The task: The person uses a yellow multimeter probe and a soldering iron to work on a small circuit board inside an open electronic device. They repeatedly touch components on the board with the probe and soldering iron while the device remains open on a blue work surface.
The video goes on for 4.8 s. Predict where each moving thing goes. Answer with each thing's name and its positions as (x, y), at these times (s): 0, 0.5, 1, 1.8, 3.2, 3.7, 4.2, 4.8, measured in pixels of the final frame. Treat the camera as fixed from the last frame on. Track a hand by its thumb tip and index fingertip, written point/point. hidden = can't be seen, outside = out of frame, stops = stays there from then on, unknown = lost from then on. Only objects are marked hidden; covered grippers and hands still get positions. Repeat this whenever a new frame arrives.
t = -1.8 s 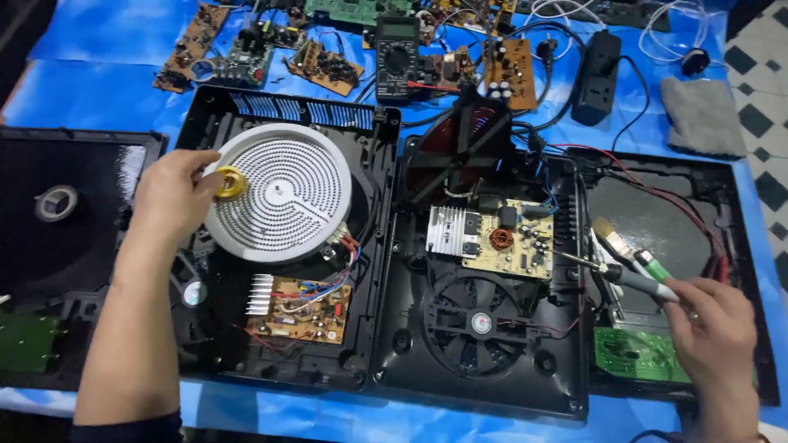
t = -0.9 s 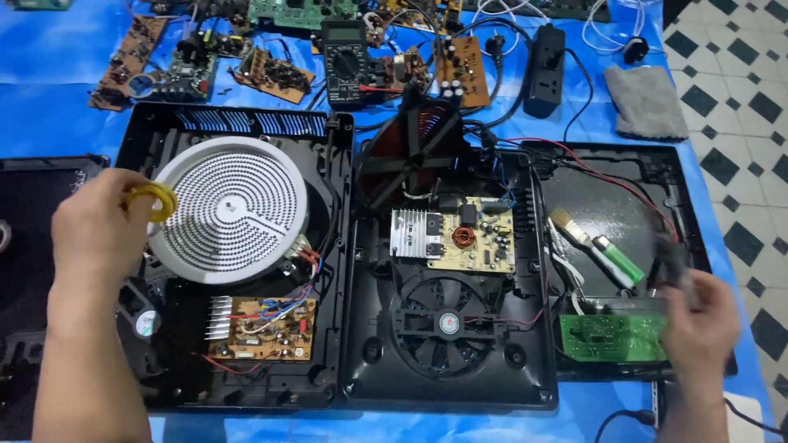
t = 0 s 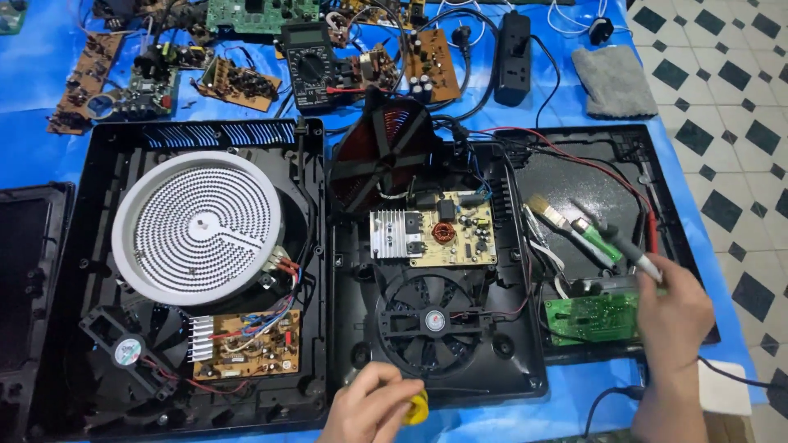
yellow solder wire spool: (415, 406) (409, 396) (448, 429) (439, 436) (430, 429) (440, 431) (408, 425) (404, 412)
grey soldering iron: (635, 255) (612, 235) (618, 238) (618, 238) (618, 238) (618, 238) (618, 238) (624, 226)
left hand: (405, 400)/(420, 383) (403, 391)/(414, 370) (448, 422)/(451, 410) (443, 426)/(441, 417) (427, 424)/(431, 405) (438, 420)/(438, 413) (408, 419)/(411, 401) (394, 414)/(406, 390)
right hand: (644, 271)/(649, 258) (632, 262)/(634, 246) (485, 419)/(438, 392) (468, 408)/(464, 418) (514, 391)/(512, 400) (492, 410)/(490, 412) (600, 352)/(608, 319) (669, 249)/(651, 239)

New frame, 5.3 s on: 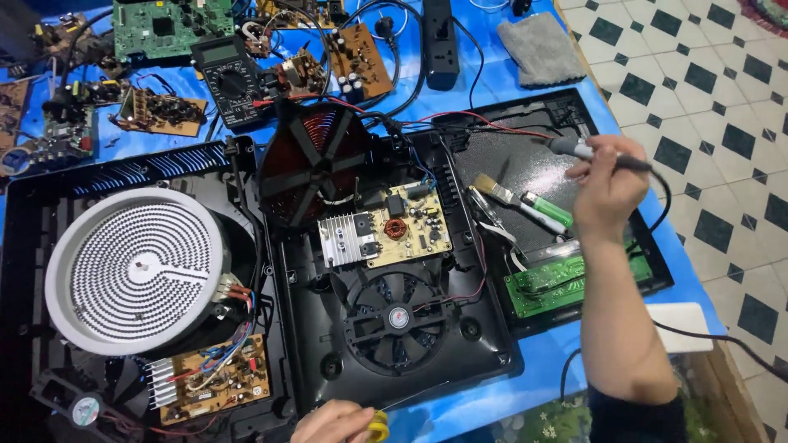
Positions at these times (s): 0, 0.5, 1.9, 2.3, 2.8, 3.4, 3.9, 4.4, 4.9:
yellow solder wire spool: (377, 426) (379, 426) (378, 421) (374, 433) (318, 240) (332, 247) (318, 238) (334, 209) (330, 226)
grey soldering iron: (587, 150) (561, 166) hidden (587, 210) (524, 187) (462, 196) (515, 169) (490, 163) (442, 159)
left hand: (373, 439)/(377, 405) (373, 430)/(377, 403) (370, 421)/(377, 402) outside/(376, 413) (319, 233)/(323, 212) (332, 240)/(334, 222) (316, 232)/(320, 215) (341, 198)/(344, 187) (336, 218)/(342, 209)
right hand: (610, 141)/(597, 142) (583, 131)/(572, 147) (785, 119)/(784, 101) (515, 224)/(535, 192) (453, 206)/(462, 187) (385, 200)/(390, 203) (451, 161)/(454, 157) (430, 173)/(444, 170) (397, 178)/(406, 173)

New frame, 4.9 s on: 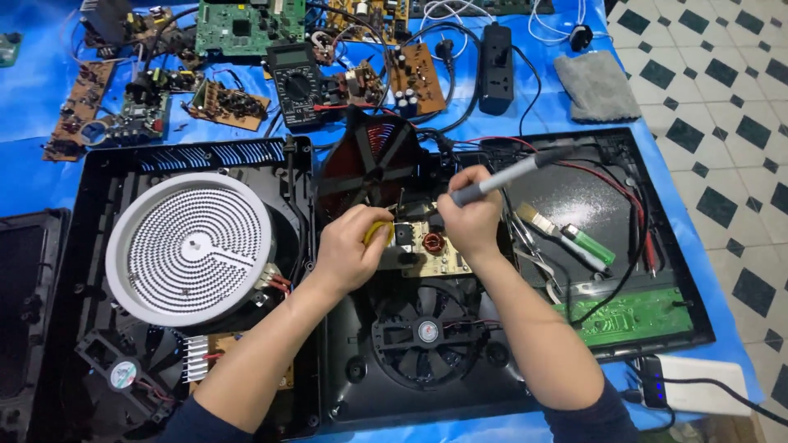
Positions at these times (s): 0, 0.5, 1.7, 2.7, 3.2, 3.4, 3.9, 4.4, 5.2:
grey soldering iron: (492, 182) (488, 195) (490, 198) (476, 200) (479, 203) (490, 201) (472, 209) (478, 205) (479, 204)
right hand: (447, 195)/(456, 191) (446, 207)/(453, 202) (442, 208)/(446, 207) (436, 214)/(441, 213) (437, 214)/(440, 212) (444, 207)/(448, 206) (437, 212)/(439, 212) stops

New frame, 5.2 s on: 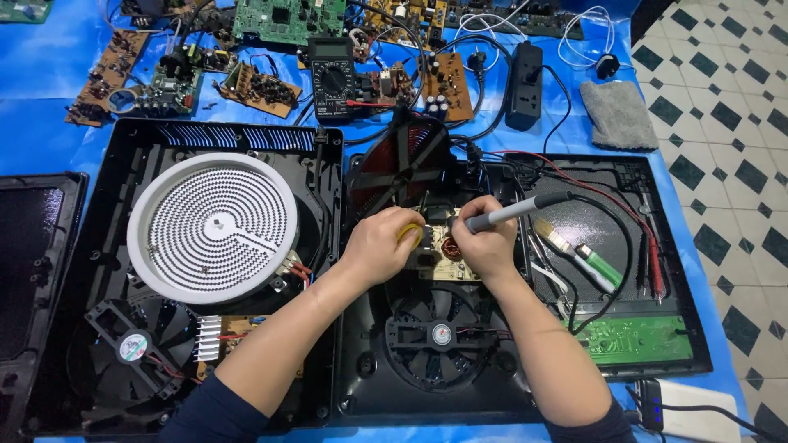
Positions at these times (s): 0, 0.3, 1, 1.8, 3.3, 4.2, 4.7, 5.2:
yellow solder wire spool: (410, 233) (410, 235) (412, 234) (394, 212) (411, 232) (420, 204) (426, 209) (435, 209)
grey soldering iron: (505, 213) (501, 211) (503, 211) (526, 224) (551, 228) (613, 199) (557, 174) (525, 203)
left hand: (414, 231)/(423, 224) (413, 230)/(421, 224) (415, 230)/(423, 224) (394, 203)/(403, 191) (408, 224)/(415, 210) (425, 194)/(428, 179) (427, 199)/(434, 191) (434, 198)/(440, 191)
right hand: (461, 220)/(465, 219) (462, 221)/(465, 221) (461, 219)/(464, 219) (465, 207)/(468, 202) (489, 190)/(490, 205) (553, 163)/(539, 174) (508, 159)/(497, 183) (487, 180)/(483, 206)

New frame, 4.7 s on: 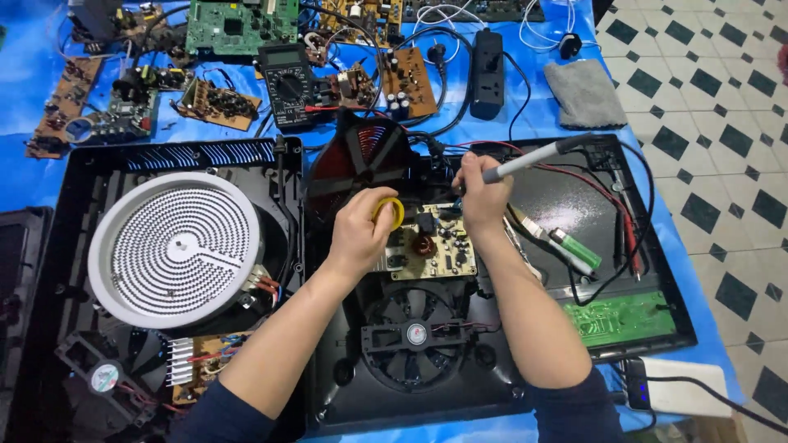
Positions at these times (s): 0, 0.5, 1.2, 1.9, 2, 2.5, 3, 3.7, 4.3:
yellow solder wire spool: (388, 212) (398, 210) (402, 213) (436, 228) (435, 227) (432, 222) (434, 220) (433, 229) (429, 221)
grey soldering iron: (517, 164) (487, 196) (515, 202) (539, 192) (538, 190) (540, 179) (540, 178) (505, 199) (506, 204)
left hand: (388, 201)/(394, 192) (395, 200)/(402, 192) (398, 203)/(405, 197) (439, 223)/(442, 218) (438, 224)/(441, 219) (430, 215)/(436, 212) (430, 214)/(437, 211) (432, 224)/(435, 218) (422, 219)/(428, 215)
right hand: (467, 152)/(460, 178) (447, 176)/(447, 202) (472, 175)/(465, 201) (493, 178)/(487, 204) (493, 178)/(486, 203) (491, 177)/(484, 193) (489, 178)/(482, 194) (472, 186)/(472, 209) (465, 188)/(466, 208)

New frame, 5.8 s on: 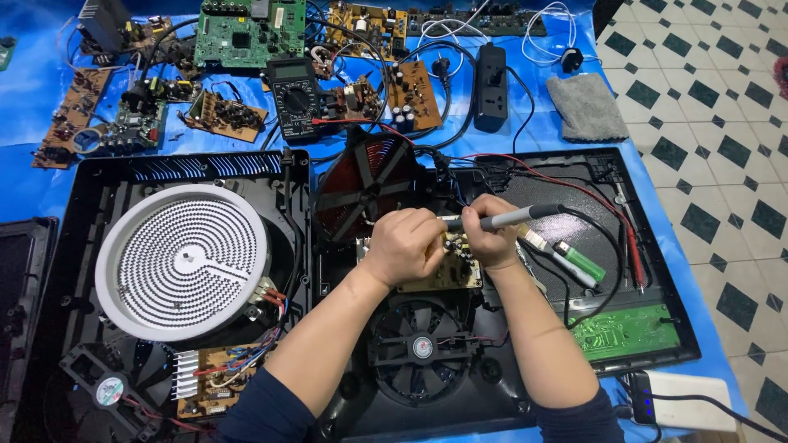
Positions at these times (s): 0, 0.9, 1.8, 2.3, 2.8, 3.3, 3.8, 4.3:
yellow solder wire spool: hidden hidden hidden (422, 227) (422, 227) (420, 227) (430, 241) hidden
grey soldering iron: (502, 219) (513, 211) (506, 210) (511, 215) (499, 215) (536, 247) (535, 300) (525, 296)
left hand: (438, 236)/(441, 231) (445, 236)/(447, 232) (440, 231)/(445, 228) (425, 222)/(430, 219) (429, 220)/(431, 220) (428, 220)/(433, 218) (433, 234)/(441, 233) (438, 242)/(440, 241)
right hand: (468, 203)/(472, 225) (481, 197)/(481, 220) (474, 200)/(477, 223) (469, 204)/(472, 226) (457, 207)/(461, 229) (475, 249)/(483, 246) (478, 263)/(485, 267) (473, 263)/(480, 263)

